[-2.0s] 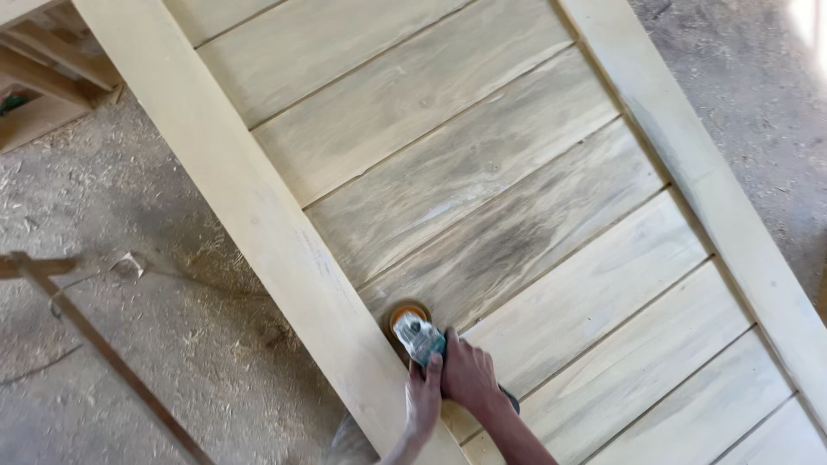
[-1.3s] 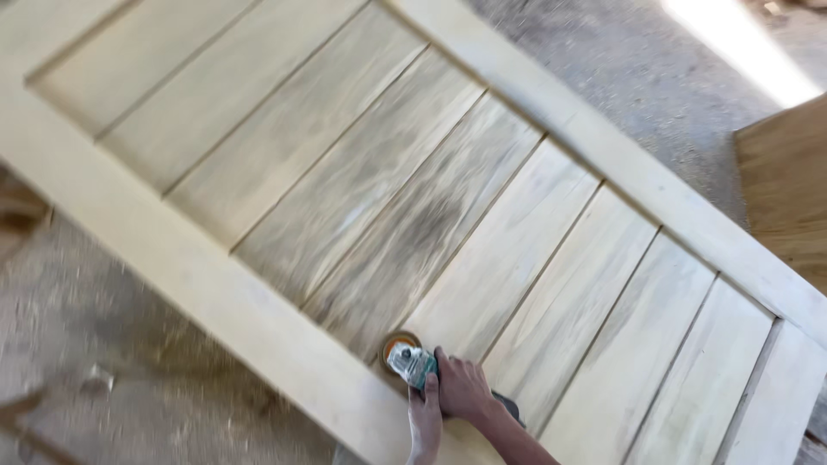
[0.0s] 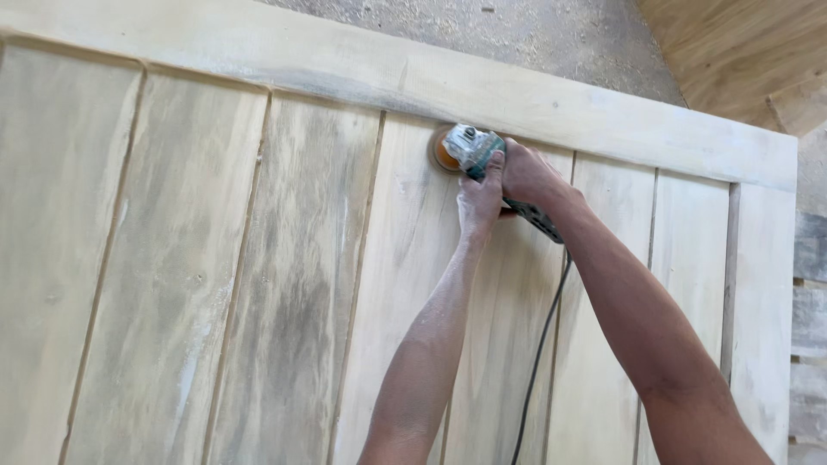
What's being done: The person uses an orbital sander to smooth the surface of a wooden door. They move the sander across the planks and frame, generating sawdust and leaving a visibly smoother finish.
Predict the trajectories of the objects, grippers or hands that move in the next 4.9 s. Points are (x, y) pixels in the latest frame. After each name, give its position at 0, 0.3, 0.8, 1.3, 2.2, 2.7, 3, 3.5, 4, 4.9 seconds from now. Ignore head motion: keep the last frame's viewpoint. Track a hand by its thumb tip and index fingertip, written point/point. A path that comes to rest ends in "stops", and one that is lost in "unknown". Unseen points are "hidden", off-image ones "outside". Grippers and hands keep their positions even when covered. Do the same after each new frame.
teal corded disc sander: (485, 156) (492, 177) (472, 252) (539, 174) (465, 439) outside outside outside outside (457, 204)
left hand: (500, 154)/(482, 167) (507, 179)/(494, 185) (489, 257)/(478, 244) (559, 177)/(529, 188) (481, 458)/(468, 428) outside outside outside outside (462, 206)/(458, 223)
right hand: (484, 173)/(489, 164) (496, 197)/(508, 181) (483, 266)/(493, 233) (541, 192)/(544, 181) (482, 449)/(474, 403) outside outside outside outside (453, 227)/(465, 209)

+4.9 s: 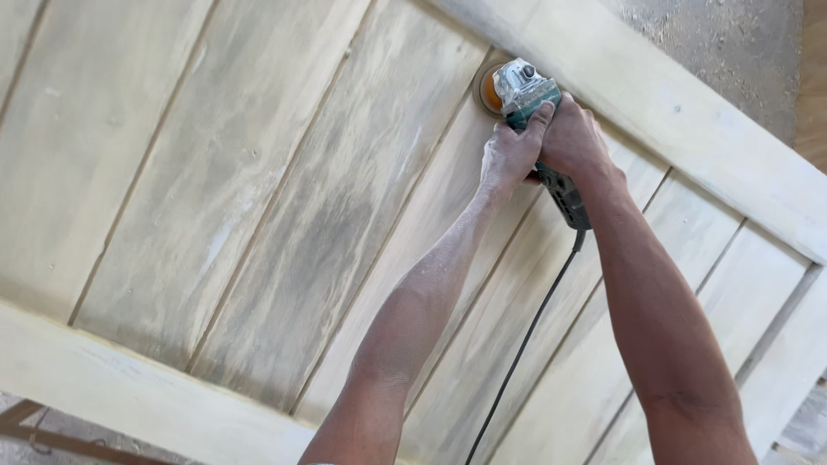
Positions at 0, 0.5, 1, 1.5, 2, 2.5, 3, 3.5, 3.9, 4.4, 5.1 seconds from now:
teal corded disc sander: (532, 105) (547, 142) (492, 187) (551, 163) (368, 398) (443, 275) (400, 359) (422, 373) (456, 324) (408, 396) (575, 154)
left hand: (545, 106)/(518, 128) (558, 147)/(536, 159) (508, 193)/(497, 185) (566, 167)/(546, 183) (378, 409)/(382, 384) (453, 287)/(449, 271) (410, 373)/(410, 355) (432, 387)/(426, 360) (459, 345)/(450, 324) (417, 409)/(419, 382) (593, 161)/(567, 173)
right hand: (517, 127)/(535, 116) (533, 164)/(547, 153) (500, 208)/(518, 176) (539, 184)/(551, 171) (389, 410)/(397, 378) (459, 291)/(470, 265) (414, 369)/(426, 337) (435, 386)/(441, 360) (443, 352)/(466, 332) (419, 411)/(431, 373) (567, 175)/(579, 161)

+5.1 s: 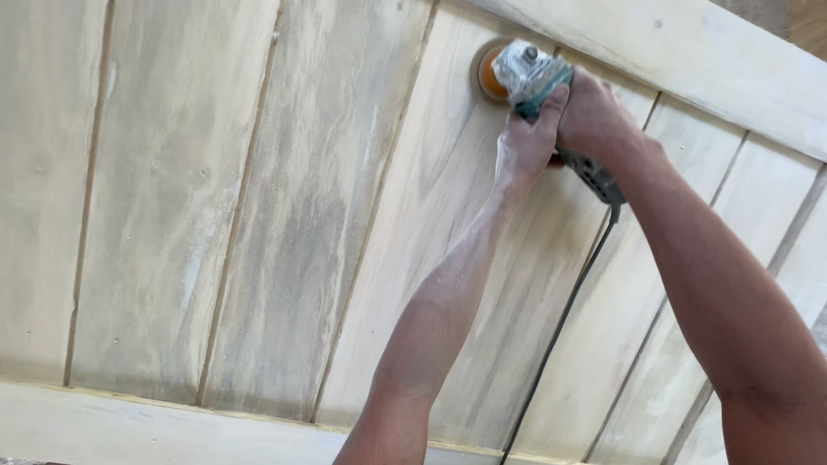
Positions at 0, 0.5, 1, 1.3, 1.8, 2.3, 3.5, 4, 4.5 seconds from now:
teal corded disc sander: (541, 90) (441, 154) (485, 32) (512, 23) (444, 94) outside (418, 245) (510, 108) (575, 81)
left hand: (561, 95)/(540, 113) (456, 149)/(449, 137) (502, 29)/(488, 46) (531, 25)/(504, 43) (463, 91)/(454, 92) outside (426, 256)/(427, 232) (524, 117)/(507, 124) (591, 89)/(569, 104)
right hand: (538, 116)/(549, 97) (457, 168)/(469, 132) (487, 60)/(509, 40) (508, 50)/(527, 35) (464, 116)/(475, 90) (502, 6)/outside (435, 257)/(441, 226) (514, 130)/(530, 119) (564, 109)/(571, 106)

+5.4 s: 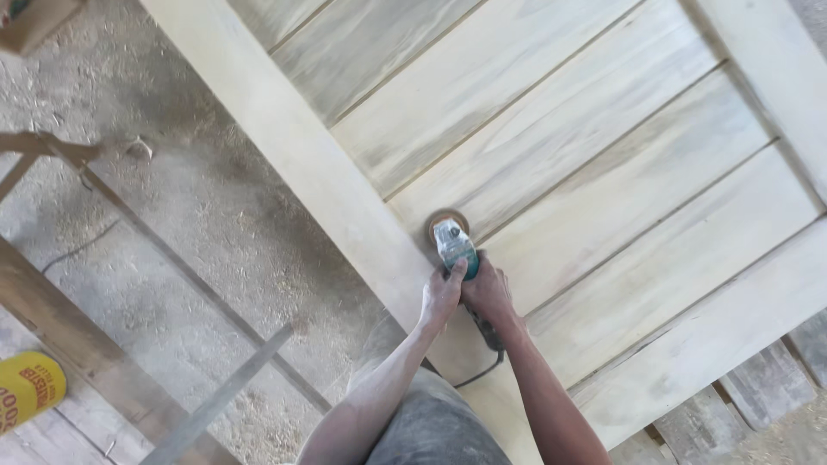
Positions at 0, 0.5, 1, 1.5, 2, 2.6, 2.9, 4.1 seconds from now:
teal corded disc sander: (460, 257) (418, 240) (436, 260) (476, 197) (501, 185) (551, 166) (660, 83) (603, 139)
left hand: (461, 261)/(458, 262) (426, 242)/(417, 249) (443, 264)/(431, 262) (485, 202)/(471, 207) (510, 192)/(497, 193) (566, 168)/(540, 178) (690, 71)/(639, 102) (619, 137)/(596, 145)
right hand: (451, 276)/(468, 260) (413, 251)/(431, 240) (417, 270)/(443, 258) (469, 216)/(489, 200) (492, 205)/(509, 192) (552, 179)/(572, 170) (656, 100)/(669, 98) (608, 147)/(617, 150)

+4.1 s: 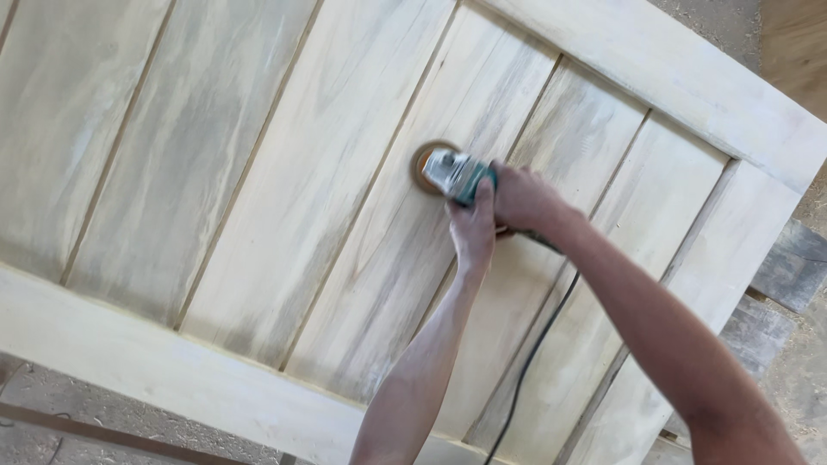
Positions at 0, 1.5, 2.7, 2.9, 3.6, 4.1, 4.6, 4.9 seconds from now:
teal corded disc sander: (472, 183) (510, 195) (404, 351) (413, 296) (382, 361) (489, 198) (418, 311) (423, 281)
left hand: (485, 186)/(470, 183) (528, 203)/(498, 205) (413, 358)/(405, 335) (423, 303)/(411, 289) (392, 363)/(384, 340) (505, 205)/(485, 206) (431, 318)/(421, 302) (434, 290)/(428, 275)
right hand: (479, 194)/(491, 184) (518, 212)/(530, 206) (415, 366)/(424, 337) (420, 318)/(434, 294) (395, 369)/(407, 346) (493, 218)/(505, 202) (429, 335)/(443, 305) (432, 301)/(449, 278)

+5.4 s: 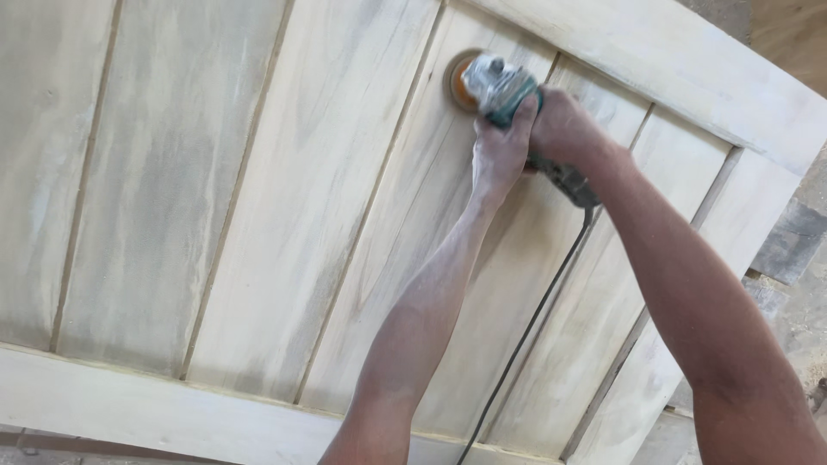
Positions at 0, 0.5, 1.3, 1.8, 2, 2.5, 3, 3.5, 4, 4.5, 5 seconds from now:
teal corded disc sander: (512, 101) (530, 151) (584, 464) outside outside (617, 447) outside (394, 415) (493, 262) (548, 195) (424, 305)
left hand: (530, 104)/(494, 121) (545, 160)/(508, 156) (349, 320)/(326, 287) (374, 346)/(340, 319) (392, 368)/(364, 338) outside/(476, 439) outside/(439, 459) (405, 422)/(401, 399) (504, 273)/(480, 268) (563, 215)/(528, 212) (441, 304)/(428, 283)
right hand: (511, 122)/(522, 119) (516, 168)/(525, 160) outside/(578, 460) outside outside (591, 461)/(627, 447) outside (403, 434)/(417, 409) (488, 288)/(516, 265) (542, 228)/(569, 202) (444, 313)/(449, 286)

